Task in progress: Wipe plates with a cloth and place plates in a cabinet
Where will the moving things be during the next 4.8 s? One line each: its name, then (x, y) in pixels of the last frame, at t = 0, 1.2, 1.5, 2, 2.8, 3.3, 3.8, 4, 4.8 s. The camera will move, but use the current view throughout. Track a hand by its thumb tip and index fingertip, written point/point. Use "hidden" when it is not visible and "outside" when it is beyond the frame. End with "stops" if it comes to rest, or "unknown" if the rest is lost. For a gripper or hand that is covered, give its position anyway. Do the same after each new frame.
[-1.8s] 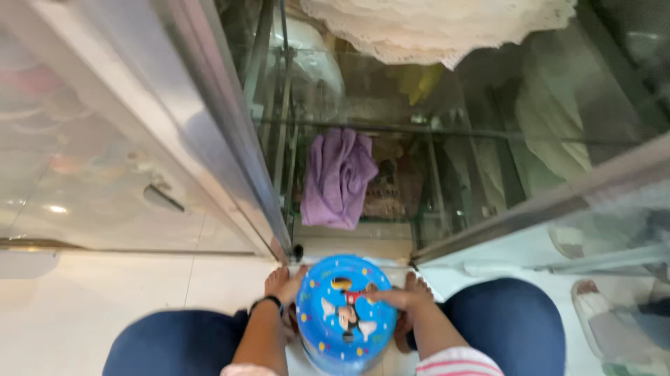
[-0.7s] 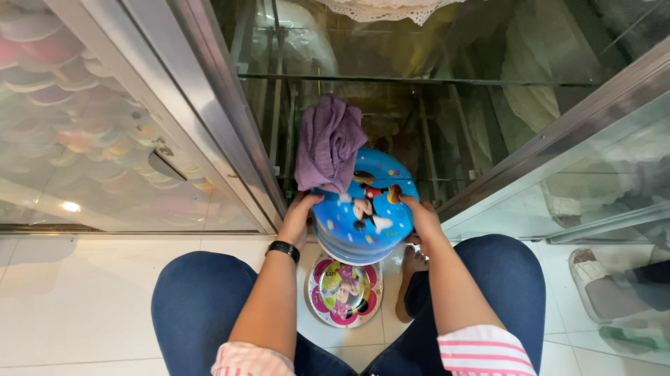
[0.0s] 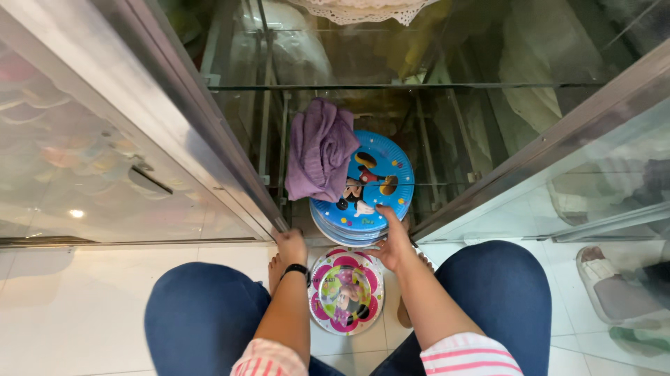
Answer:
stack of blue Mickey plates: (362, 189) (351, 246) (414, 348) (397, 322) (362, 234) (377, 192) (376, 145) stops
pink and white Minnie plates: (345, 291) (318, 278) (307, 273) (356, 194) (307, 130) stops
blue Mickey paper plate: (363, 182) (362, 246) (391, 270) (374, 264) (361, 211) (372, 179) (373, 146) (373, 146) (390, 167)
left hand: (294, 225)/(281, 225) (315, 257)/(295, 251) (326, 250)/(323, 241) (307, 219)/(314, 235) (299, 220)/(316, 217) (329, 208)/(315, 194) (339, 224)/(332, 222) (338, 233)/(331, 228) (389, 240)/(397, 233)
right hand: (375, 207)/(390, 217) (383, 271)/(363, 265) (419, 298)/(395, 285) (409, 289)/(427, 270) (390, 243)/(403, 227) (409, 206)/(420, 206) (421, 186)/(415, 183) (422, 179)/(427, 164) (419, 208)/(416, 215)

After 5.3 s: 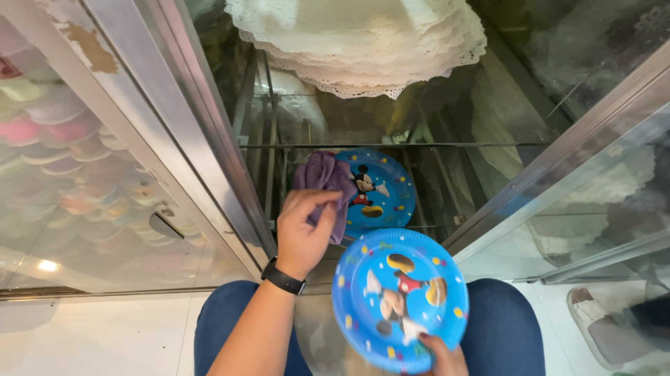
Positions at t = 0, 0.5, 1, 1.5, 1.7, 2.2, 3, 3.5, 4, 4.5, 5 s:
purple cloth: (327, 183) (327, 176) (423, 225) (361, 229) (357, 238) (356, 249) (359, 243) (363, 241) (362, 237) (355, 239) (338, 228)
blue Mickey paper plate: (401, 300) (404, 220) (372, 215) (394, 236) (389, 238) (386, 245) (388, 247) (388, 251) (388, 247) (382, 247) (385, 221)
left hand: (332, 209)/(339, 202) (321, 199)/(332, 188) (407, 266)/(426, 250) (376, 238)/(365, 171) (371, 240)/(368, 186) (372, 242)/(371, 188) (369, 238)/(371, 192) (372, 239)/(376, 202) (373, 236)/(374, 205) (361, 227)/(353, 209) (340, 200)/(331, 206)
right hand: (424, 338)/(422, 323) (440, 240)/(447, 210) (435, 235)/(424, 221) (437, 230)/(432, 222) (422, 233)/(428, 210) (423, 234)/(438, 209) (420, 229)/(434, 209) (412, 233)/(430, 220) (415, 229)/(433, 222) (419, 231)/(424, 224) (456, 234)/(426, 230)

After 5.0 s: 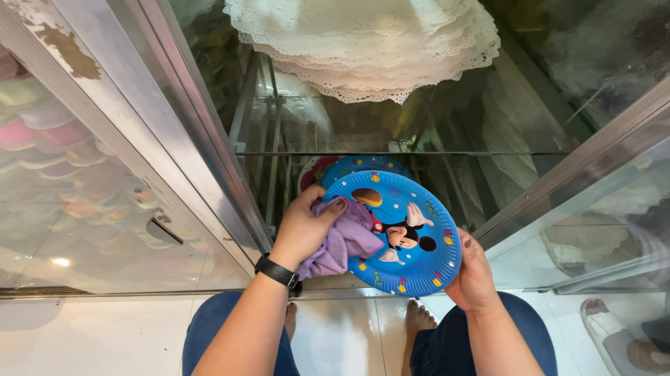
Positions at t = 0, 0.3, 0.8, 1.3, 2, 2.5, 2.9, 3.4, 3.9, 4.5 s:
purple cloth: (340, 238) (347, 238) (325, 175) (323, 194) (332, 204) (339, 228) (340, 220) (382, 256) (346, 273) (333, 200)
blue Mickey paper plate: (390, 233) (399, 211) (318, 126) (318, 126) (318, 126) (318, 126) (318, 126) (318, 126) (318, 126) hidden
blue Mickey paper plate: (364, 167) (364, 167) (364, 167) (377, 197) (365, 242) (324, 306) (391, 227) (406, 205) (422, 193) (315, 125)
left hand: (344, 207)/(334, 212) (344, 210)/(335, 217) (305, 168)/(307, 154) (303, 176)/(300, 166) (314, 186)/(318, 175) (343, 226)/(348, 199) (337, 218)/(335, 198) (374, 263)/(394, 264) (370, 223)/(373, 239) (321, 164)/(325, 160)
right hand: (466, 245)/(434, 239) (487, 227)/(451, 203) (426, 238)/(413, 237) (397, 239)/(398, 254) (398, 275)/(401, 264) (358, 343)/(337, 325) (423, 265)/(412, 252) (461, 237)/(442, 217) (467, 224)/(444, 214) (390, 258)/(387, 240)

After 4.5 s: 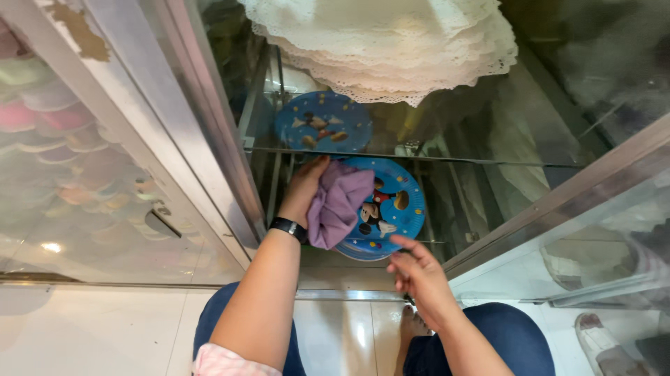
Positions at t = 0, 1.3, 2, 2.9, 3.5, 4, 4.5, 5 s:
purple cloth: (338, 202) (344, 219) (341, 213) (360, 204) (327, 207) (319, 249) (327, 276) (338, 227)
blue Mickey paper plate: (375, 203) (376, 204) (334, 295) (359, 242) (397, 231) (415, 238) (419, 257) (331, 125)
left hand: (329, 165)/(333, 160) (339, 183)/(342, 173) (335, 180)/(337, 170) (373, 218)/(370, 198) (327, 202)/(331, 184) (338, 200)/(338, 212) (374, 237)/(382, 243) (326, 172)/(342, 180)
right hand: (394, 263)/(391, 244) (392, 244)/(400, 254) (345, 335)/(346, 331) (407, 279)/(381, 258) (450, 241)/(430, 236) (484, 228)/(458, 226) (470, 236)/(468, 217) (431, 244)/(431, 231)

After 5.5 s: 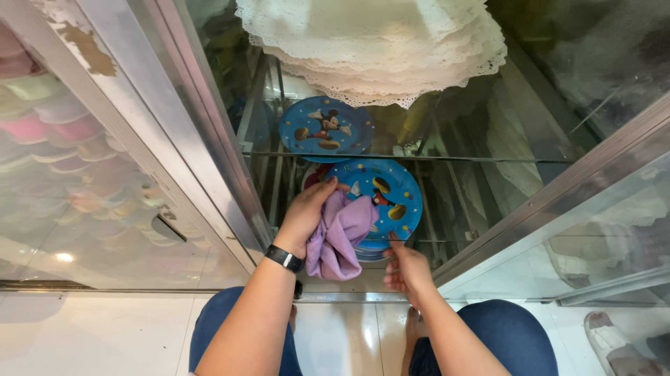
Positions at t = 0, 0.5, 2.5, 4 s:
purple cloth: (339, 234) (339, 237) (359, 316) (347, 239)
blue Mickey paper plate: (373, 201) (374, 202) hidden (388, 240)
left hand: (340, 186)/(349, 189) (344, 187)/(353, 192) (377, 289)/(391, 274) (358, 225)/(342, 183)

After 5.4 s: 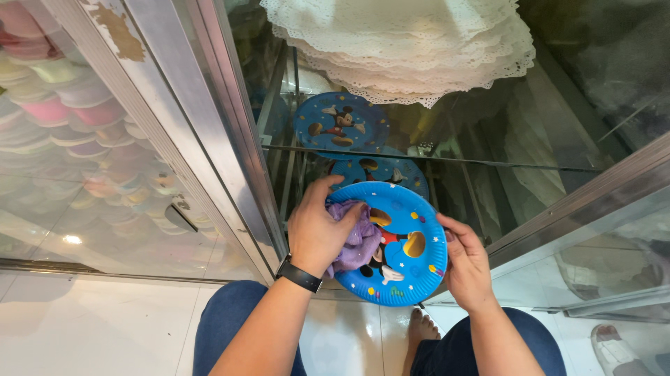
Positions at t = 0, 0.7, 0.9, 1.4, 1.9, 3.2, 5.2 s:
purple cloth: (355, 237) (356, 231) (357, 232) (340, 270) (351, 221) (346, 298) (365, 274)
blue Mickey paper plate: (387, 243) (385, 233) (382, 234) (413, 251) (339, 121) stops
left hand: (361, 211)/(342, 184) (359, 206)/(342, 189) (361, 207)/(343, 191) (365, 228)/(357, 231) (335, 181)/(328, 167) (372, 261)/(383, 260) (384, 266)/(384, 251)
right hand: (451, 243)/(441, 226) (420, 274)/(421, 250) (420, 275)/(417, 253) (466, 232)/(482, 206) (420, 255)/(411, 245) (394, 254)/(395, 253) unknown

